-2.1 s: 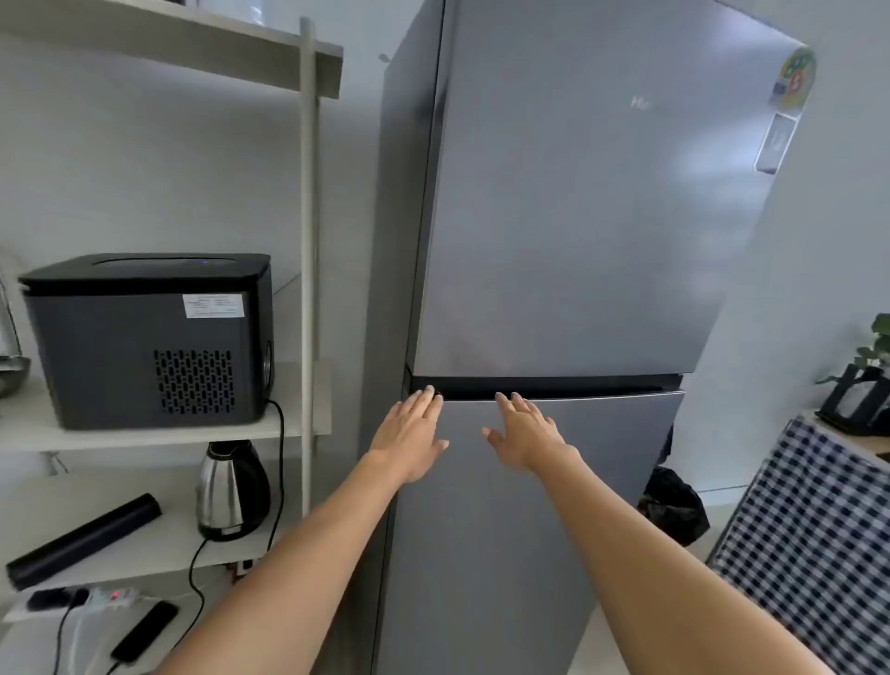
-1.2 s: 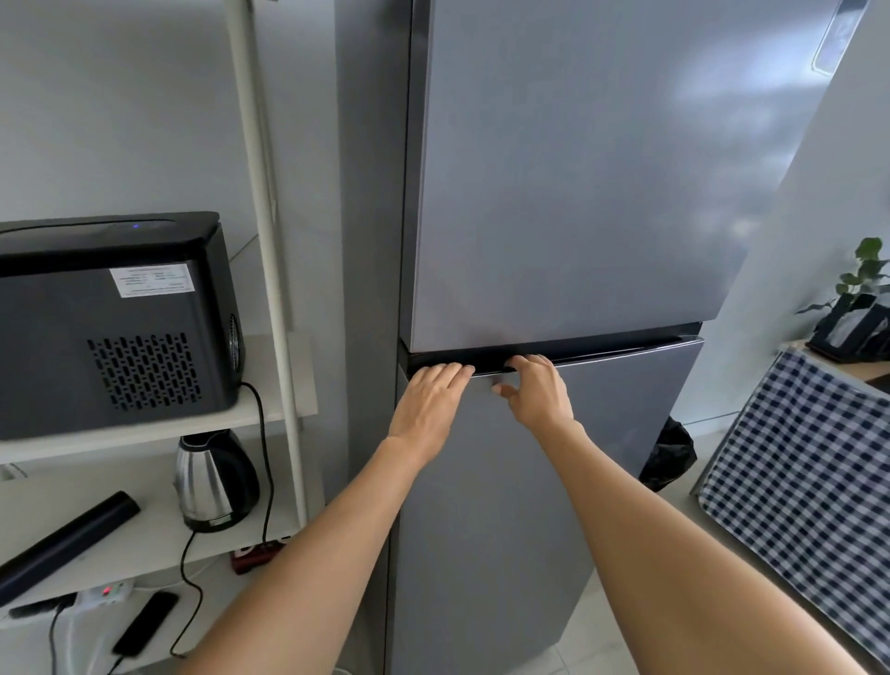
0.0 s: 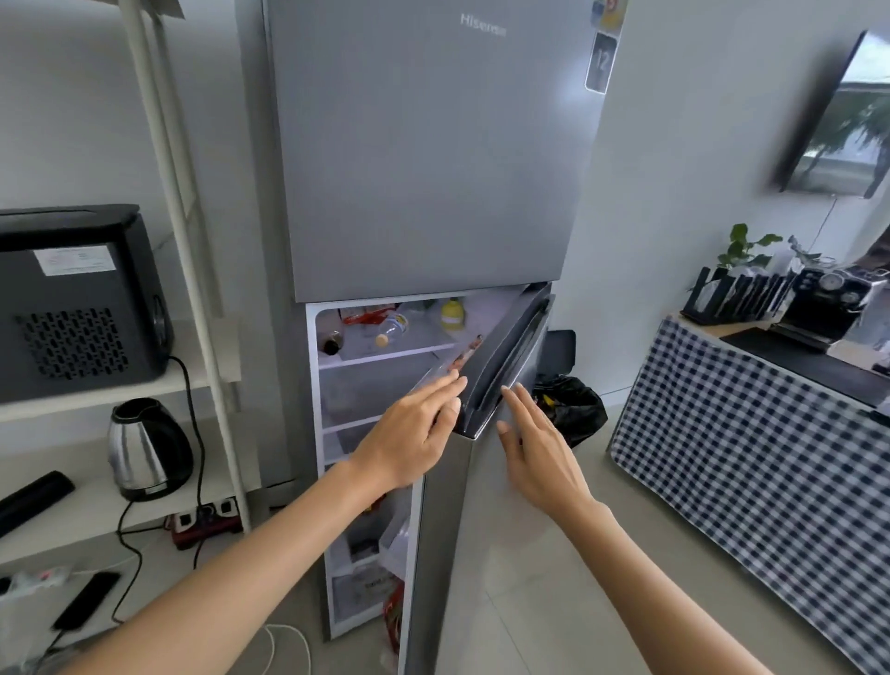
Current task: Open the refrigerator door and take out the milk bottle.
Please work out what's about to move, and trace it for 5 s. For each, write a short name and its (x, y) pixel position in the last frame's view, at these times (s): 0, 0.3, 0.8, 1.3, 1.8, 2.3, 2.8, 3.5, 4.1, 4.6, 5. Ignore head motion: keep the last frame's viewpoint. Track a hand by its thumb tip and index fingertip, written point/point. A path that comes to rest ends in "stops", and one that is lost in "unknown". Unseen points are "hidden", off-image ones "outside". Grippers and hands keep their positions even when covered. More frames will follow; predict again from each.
gray lower refrigerator door: (473, 494) (508, 520) (564, 507) (595, 493) (609, 488) (612, 492) (620, 488) stops
blue bottle cap: hidden hidden hidden (573, 532) (573, 532) (573, 532) (573, 532) (573, 532) (573, 532) (573, 532) (569, 514)
left hand: (455, 399)/(464, 374) (543, 403)/(553, 384) (643, 379)/(641, 363) (653, 344)/(654, 330) (663, 331)/(663, 320) (665, 333)/(662, 317) (627, 381)/(625, 362) (521, 506)/(523, 488) (523, 534)/(526, 521) (549, 548)/(546, 547) (557, 550)/(556, 560)
right hand: (498, 423)/(505, 385) (589, 458)/(585, 414) (702, 444)/(698, 432) (691, 385)/(722, 366) (724, 372)/(756, 353) (729, 377)/(764, 353) (712, 449)/(752, 428) (571, 554)/(598, 541) (571, 585)/(595, 576) (608, 576)/(607, 561) (605, 570)/(602, 556)

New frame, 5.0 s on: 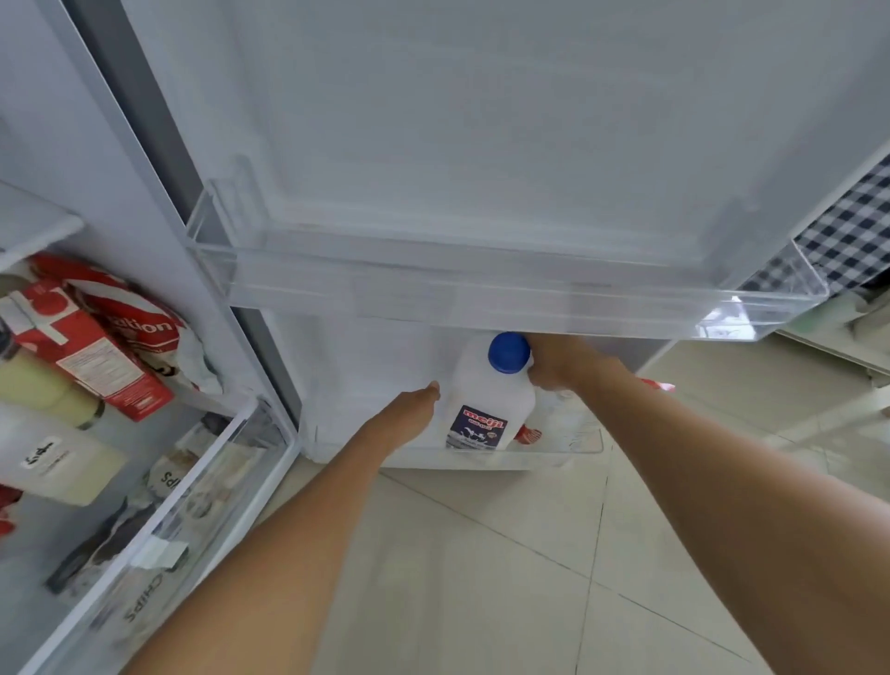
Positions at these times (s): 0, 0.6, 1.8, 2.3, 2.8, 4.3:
white plastic milk bottle: (491, 399) (450, 400) (445, 418) (421, 548) (468, 666) hidden
blue bottle cap: (509, 352) (434, 365) (609, 539) outside hidden hidden
left hand: (435, 384)/(435, 394) (421, 376)/(426, 383) (353, 386)/(378, 413) (340, 519)/(331, 558) (399, 610)/(410, 618) unknown
right hand: (529, 372)/(509, 349) (483, 373)/(471, 356) (502, 430)/(502, 427) (508, 587)/(478, 613) unknown

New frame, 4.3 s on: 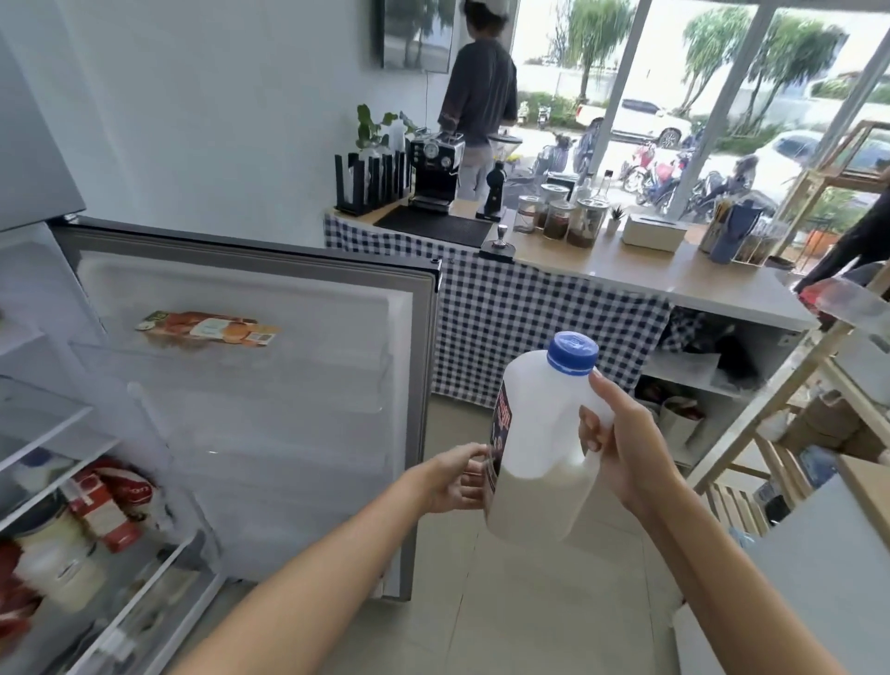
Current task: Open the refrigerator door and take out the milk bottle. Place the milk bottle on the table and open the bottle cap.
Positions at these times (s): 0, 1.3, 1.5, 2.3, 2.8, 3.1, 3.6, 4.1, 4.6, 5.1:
gray lower refrigerator door: (278, 425) (256, 455) (232, 490) outside outside outside outside outside stops
white plastic milk bottle: (542, 448) (563, 486) (555, 539) outside outside outside outside outside outside outside
blue bottle cap: (573, 352) (595, 401) (584, 443) (221, 570) outside outside outside outside (258, 587) outside
left hand: (499, 456)/(491, 475) (421, 438)/(415, 425) (394, 478)/(387, 464) outside/(41, 615) outside outside outside outside (232, 639)/outside outside
right hand: (584, 375)/(565, 392) (602, 426)/(585, 441) (590, 462)/(571, 480) (277, 564)/(263, 591) (63, 582)/(79, 600) outside/(18, 602) outside (0, 574)/outside (258, 642)/outside outside

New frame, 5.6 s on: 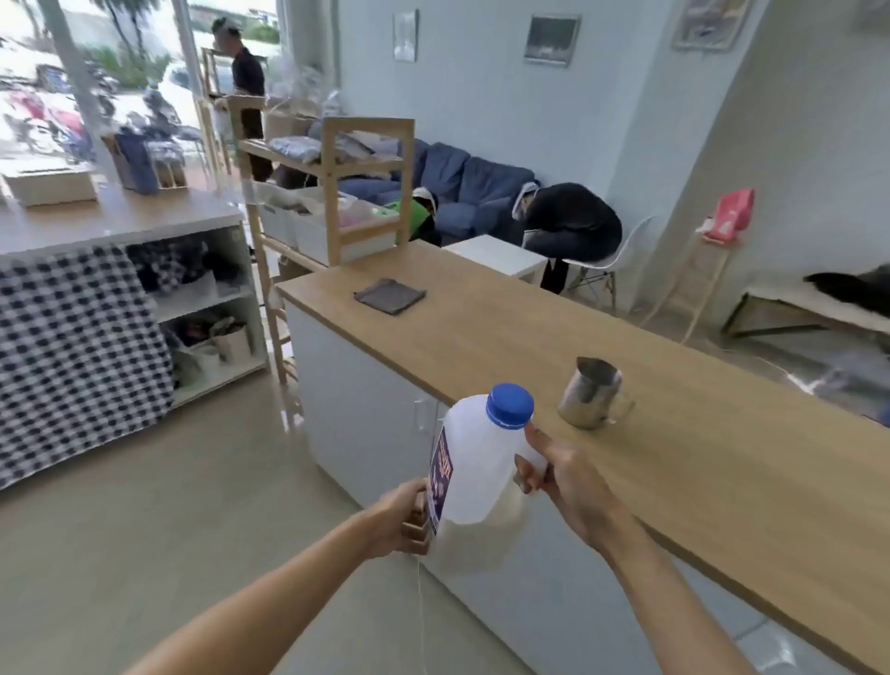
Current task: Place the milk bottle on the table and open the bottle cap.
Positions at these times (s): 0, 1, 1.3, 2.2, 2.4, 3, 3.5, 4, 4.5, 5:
white plastic milk bottle: (481, 483) (645, 434) (666, 436) (686, 409) (686, 409) (691, 414) (687, 411) stops
blue bottle cap: (509, 405) (690, 380) (716, 380) (732, 360) (732, 360) (739, 357) (735, 349) (736, 342) (721, 329) (548, 351)
left hand: (435, 490)/(428, 513) (607, 431)/(611, 453) (624, 427)/(630, 452) (658, 385)/(673, 393) (698, 347)/(712, 350) (745, 361)/(753, 348) (758, 366)/(732, 342) (739, 352)/(755, 324) (725, 344)/(740, 325) (550, 360)/(555, 346)
right hand: (521, 421)/(520, 467) (693, 397)/(694, 411) (717, 398)/(717, 409) (748, 386)/(732, 420) (752, 390)/(735, 423) (757, 383)/(744, 417) (750, 380)/(728, 403) (751, 379)/(741, 416) stops

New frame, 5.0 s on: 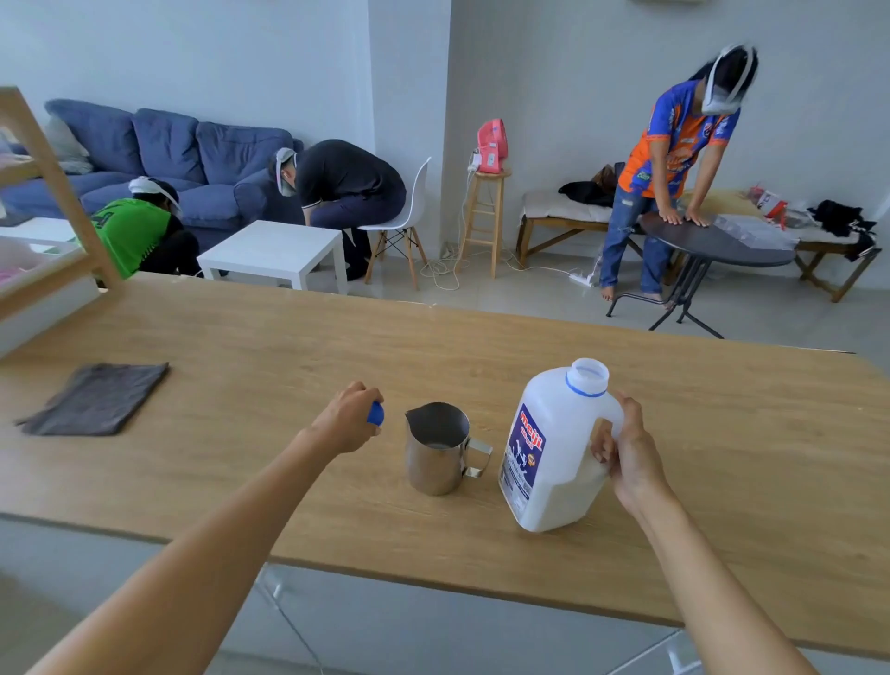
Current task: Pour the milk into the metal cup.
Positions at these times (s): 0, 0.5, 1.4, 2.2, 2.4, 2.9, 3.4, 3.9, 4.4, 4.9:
white plastic milk bottle: (559, 450) (557, 449) (565, 454) (567, 443) (573, 443) (576, 448) (579, 447) stops
blue bottle cap: (373, 413) (383, 469) stops
left hand: (379, 425)/(380, 398) (396, 464)/(386, 447) (363, 475)/(356, 440) stops
right hand: (613, 395)/(618, 445) (614, 395)/(613, 445) (548, 366)/(589, 404) (488, 383)/(542, 395) (490, 386)/(542, 398) (491, 389)/(544, 402) stops

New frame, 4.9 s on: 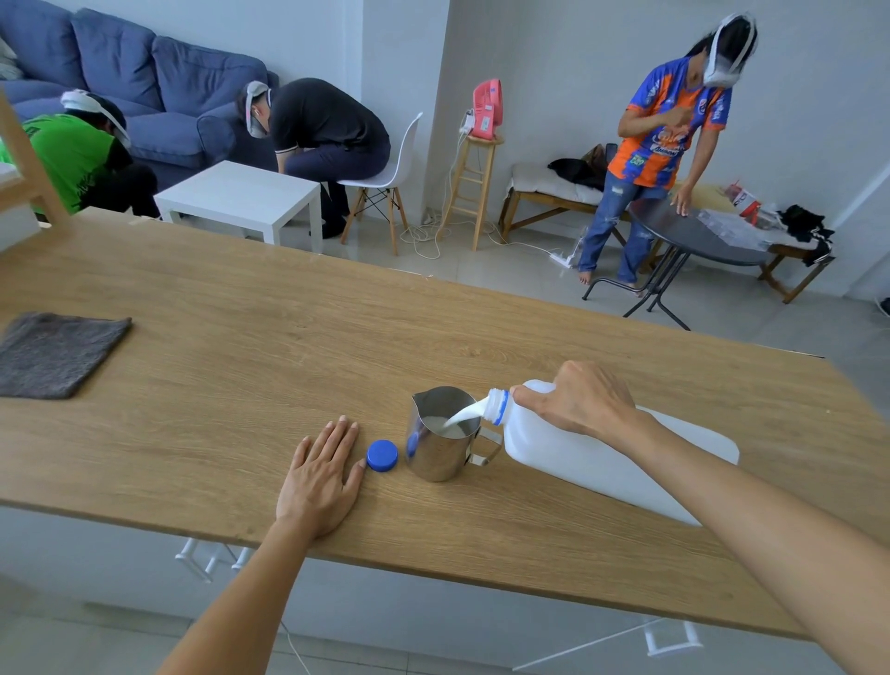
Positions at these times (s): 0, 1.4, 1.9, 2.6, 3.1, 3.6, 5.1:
white plastic milk bottle: (612, 450) (613, 445) (613, 444) (615, 442) (617, 441) (603, 445) (566, 432)
left hand: (361, 459)/(350, 419) (362, 459)/(351, 418) (362, 459)/(350, 418) (362, 459)/(350, 419) (361, 459)/(350, 419) (362, 459)/(350, 419) (383, 454)/(368, 422)
right hand: (514, 384)/(570, 399) (514, 383)/(570, 397) (512, 384)/(568, 397) (512, 384)/(569, 397) (511, 382)/(569, 394) (515, 377)/(572, 392) (624, 390)/(622, 425)

